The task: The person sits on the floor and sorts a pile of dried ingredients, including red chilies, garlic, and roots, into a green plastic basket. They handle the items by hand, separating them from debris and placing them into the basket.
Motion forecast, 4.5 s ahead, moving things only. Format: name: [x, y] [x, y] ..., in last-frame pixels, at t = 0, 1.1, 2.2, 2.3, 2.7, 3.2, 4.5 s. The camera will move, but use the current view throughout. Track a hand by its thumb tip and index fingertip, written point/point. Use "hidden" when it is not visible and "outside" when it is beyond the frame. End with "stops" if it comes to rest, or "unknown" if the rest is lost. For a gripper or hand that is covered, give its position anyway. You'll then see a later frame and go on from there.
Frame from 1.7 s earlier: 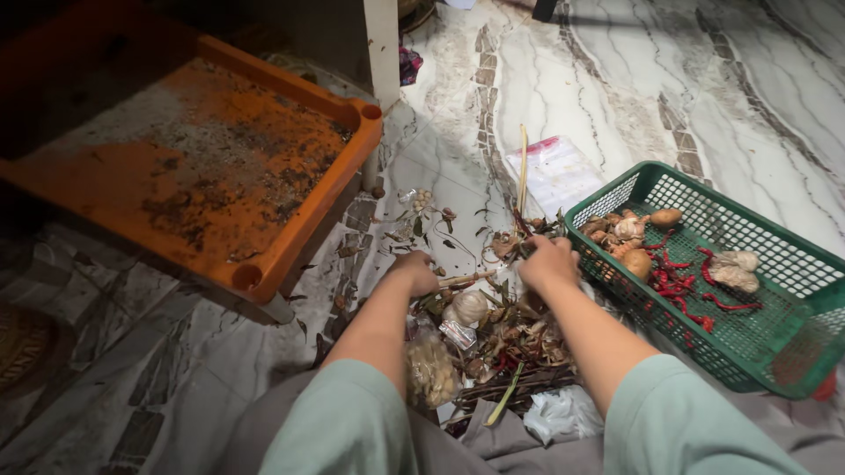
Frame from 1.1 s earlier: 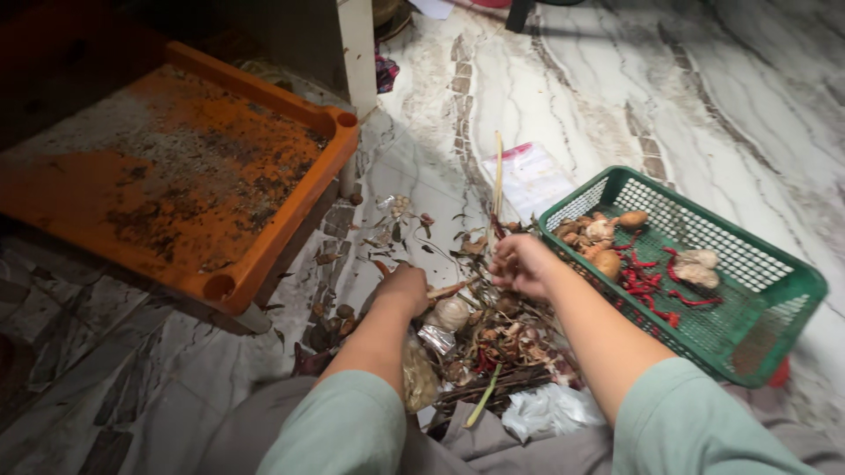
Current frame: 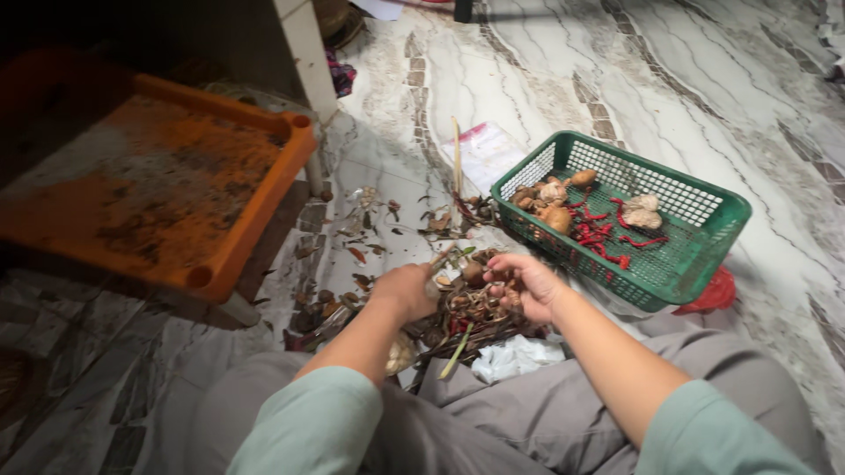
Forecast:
handful of knobbly brown roots: hidden [434, 267] [460, 251] [460, 253] [436, 231] [434, 232] [633, 217]
left hand: [428, 302]/[427, 281] [416, 272]/[431, 261] [462, 268]/[465, 236] [463, 265]/[466, 240] [446, 245]/[438, 225] [434, 252]/[427, 223] [628, 223]/[668, 180]
right hand: [499, 264]/[495, 266] [493, 273]/[491, 268] [474, 265]/[476, 272] [476, 270]/[475, 276] [498, 286]/[501, 279] [509, 266]/[513, 266] [682, 189]/[679, 189]

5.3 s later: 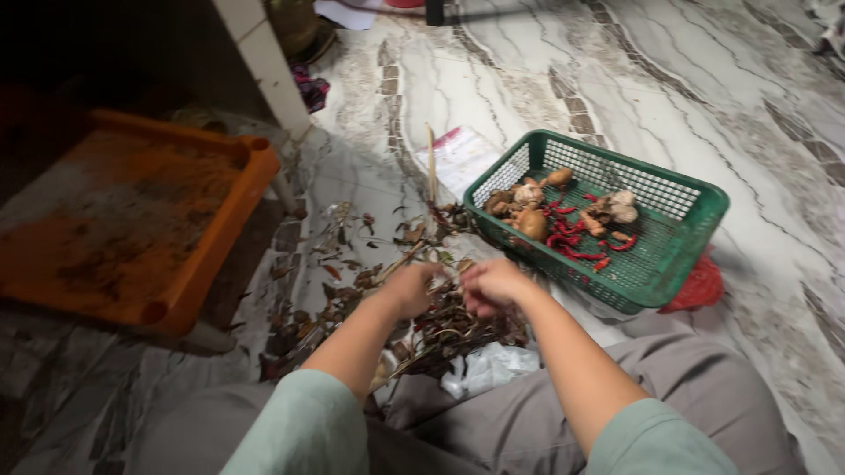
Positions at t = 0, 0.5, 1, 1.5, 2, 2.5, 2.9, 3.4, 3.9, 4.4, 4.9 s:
bundle of dark dried sticks: [456, 343] [428, 338] [435, 227] [380, 237] [357, 233] stops
handful of red chilies: hidden hidden [384, 289] [384, 289] [384, 289] [402, 271] [416, 258] [408, 257] hidden hidden hidden
left hand: [429, 301]/[452, 274] [381, 310]/[411, 286] [353, 276]/[370, 252] [402, 288]/[412, 281] [407, 273]/[402, 268] [409, 260]/[399, 261] [414, 318]/[414, 305] [436, 304]/[435, 291] [394, 350]/[395, 330] [407, 289]/[419, 280] [432, 315]/[433, 301]
right hand: [466, 286]/[460, 283] [469, 345]/[450, 313] [462, 265]/[482, 233] [425, 310]/[422, 283] [442, 283]/[432, 275] [443, 262]/[441, 267] [458, 247]/[455, 257] [454, 272]/[447, 261] [501, 317]/[496, 291] [510, 292]/[493, 279] [467, 335]/[469, 318]

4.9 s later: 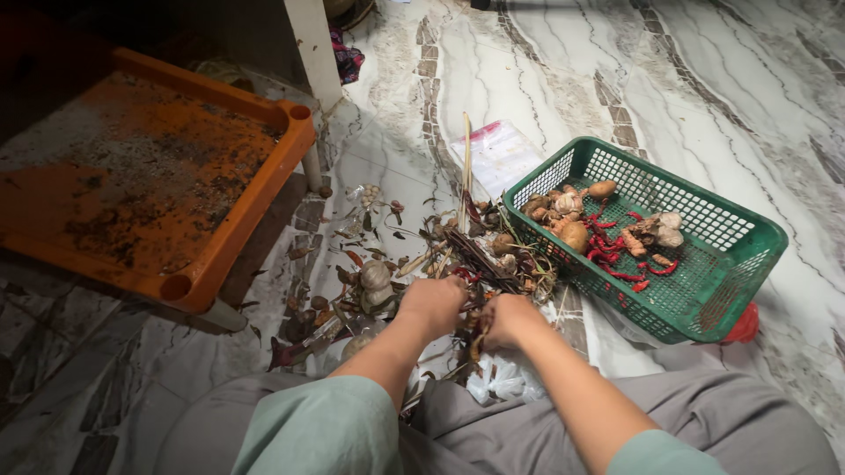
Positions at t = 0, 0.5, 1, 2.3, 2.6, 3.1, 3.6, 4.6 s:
handful of red chilies: hidden hidden hidden [452, 289] [474, 291] [467, 287] [476, 295] [462, 272]
left hand: [458, 322]/[460, 307] [448, 315]/[463, 304] [431, 254]/[425, 248] [460, 259]/[464, 275] [467, 258]/[472, 281] [446, 293]/[449, 258] [451, 308]/[454, 264] [430, 274]/[446, 256]
right hand: [489, 346]/[492, 329] [502, 318]/[515, 314] [524, 281]/[517, 279] [486, 281]/[468, 280] [485, 276]/[470, 281] [493, 291]/[485, 274] [471, 303]/[473, 291] [460, 285]/[461, 272]

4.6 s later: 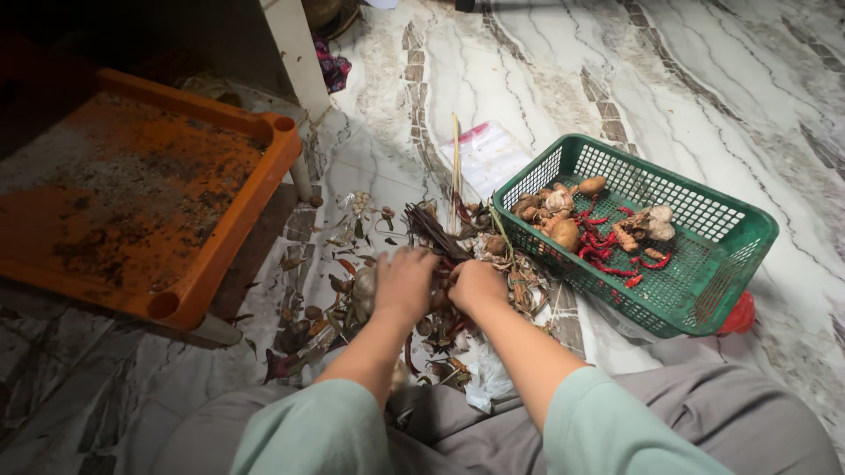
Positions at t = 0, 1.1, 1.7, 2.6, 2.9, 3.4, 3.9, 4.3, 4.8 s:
clear plastic bag of pale nuts: [397, 376] [397, 376] [397, 376] hidden hidden hidden [401, 367] [400, 341] [420, 320]
large white garlic cluster: [364, 289] hidden [364, 297] [529, 208] [599, 204] [608, 241] [607, 226] stops
handful of red chilies: [453, 276] hidden [621, 267] hidden hidden hidden hidden hidden hidden
left hand: [422, 279]/[437, 260] [468, 238]/[479, 191] [347, 308]/[355, 275] [479, 243]/[490, 199] [567, 261]/[565, 185] [499, 250]/[498, 248] [375, 290]/[383, 284] [373, 331]/[393, 307] [397, 313]/[390, 301]
right hand: [453, 289]/[454, 275] [546, 216]/[545, 207] [393, 321]/[381, 278] [514, 214]/[539, 192] [617, 184]/[611, 187] [582, 221]/[612, 195] [415, 355]/[411, 318] [404, 350]/[406, 319] [409, 287]/[416, 279]

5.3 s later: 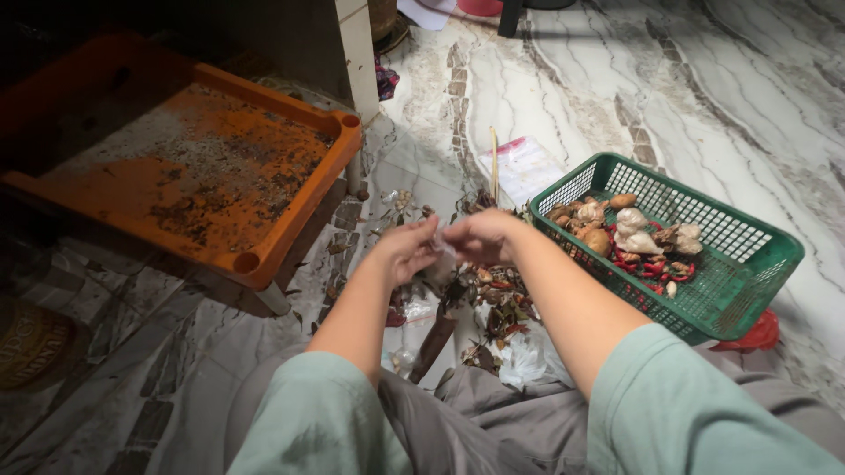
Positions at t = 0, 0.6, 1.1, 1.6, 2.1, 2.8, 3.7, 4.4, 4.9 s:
clear plastic bag of pale nuts: [441, 264] [443, 269] [441, 259] [438, 256] [447, 266] [433, 277] [431, 269] [442, 265] [459, 274]
left hand: [435, 219]/[437, 226] [429, 223]/[436, 232] [418, 226]/[421, 238] [420, 226]/[425, 238] [433, 225]/[438, 237] [431, 216]/[428, 218] [434, 221]/[432, 214] [445, 210]/[448, 215] [462, 254]/[453, 249]
right hand: [441, 231]/[442, 235] [457, 224]/[459, 230] [431, 305]/[428, 309] [432, 335]/[426, 331] [453, 254]/[452, 250] [464, 272]/[465, 250] [458, 285]/[458, 268] [440, 244]/[438, 235] [469, 263]/[467, 255]

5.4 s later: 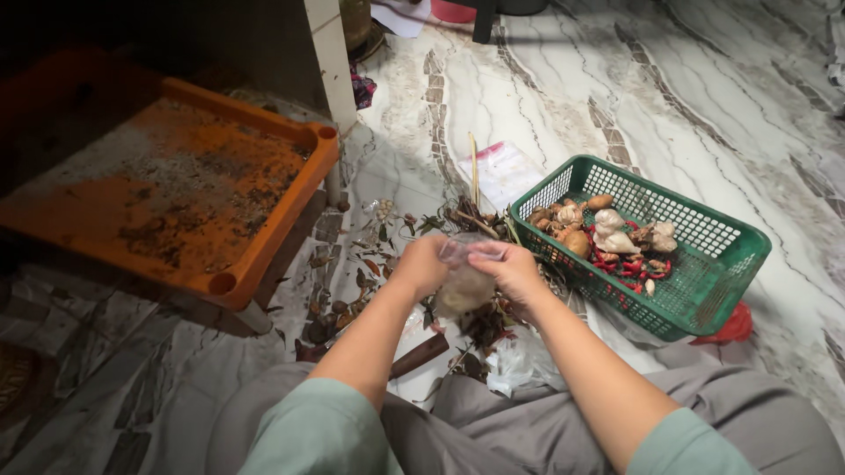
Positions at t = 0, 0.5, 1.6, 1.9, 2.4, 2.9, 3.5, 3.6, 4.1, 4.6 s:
clear plastic bag of pale nuts: [463, 284] [472, 315] [527, 343] [538, 347] [506, 323] [469, 186] [469, 272] [473, 256] [510, 257] hidden
left hand: [452, 265]/[459, 251] [478, 259]/[468, 252] [493, 321]/[498, 278] [491, 314]/[479, 316] [480, 284]/[462, 299] [486, 217]/[492, 237] [503, 257]/[506, 256] [507, 232]/[501, 227] [507, 225]/[493, 222] [486, 249]/[477, 247]
right hand: [468, 263]/[467, 251] [457, 285]/[454, 273] [486, 313]/[488, 322] [490, 312]/[494, 325] [499, 322]/[495, 304] [497, 200]/[490, 195] [521, 261]/[497, 266] [522, 249]/[503, 254] [516, 250]/[512, 240] [487, 258]/[488, 247]

